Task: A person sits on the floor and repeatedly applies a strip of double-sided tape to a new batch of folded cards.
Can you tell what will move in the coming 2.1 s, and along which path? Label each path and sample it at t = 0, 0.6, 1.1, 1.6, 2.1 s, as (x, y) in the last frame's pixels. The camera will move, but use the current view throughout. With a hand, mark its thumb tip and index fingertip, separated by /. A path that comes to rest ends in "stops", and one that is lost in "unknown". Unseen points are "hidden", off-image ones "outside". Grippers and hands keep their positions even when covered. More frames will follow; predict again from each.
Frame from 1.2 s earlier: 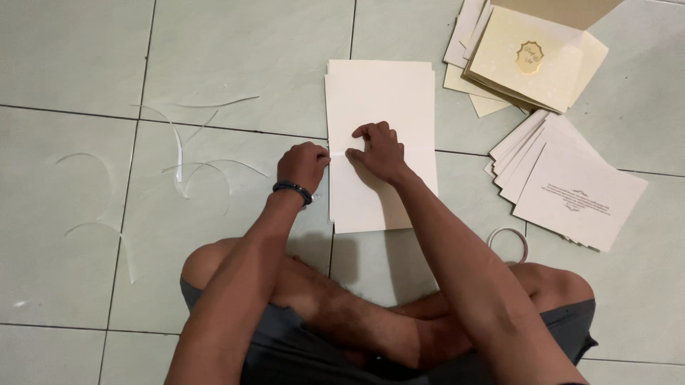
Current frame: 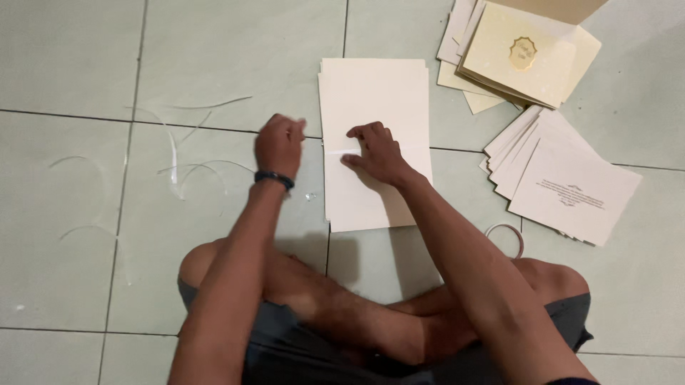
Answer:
white double-sided tape backing strip: (345, 152) (345, 152) (345, 152) (376, 145) (368, 146)
left hand: (301, 131)/(294, 134) (340, 194)/(341, 165) (366, 198)/(353, 160) (366, 198)/(353, 160) (367, 200)/(376, 176)
right hand: (347, 166)/(351, 143) (435, 160)/(442, 140) (422, 161)/(434, 142) (427, 159)/(428, 158) (400, 166)/(402, 160)

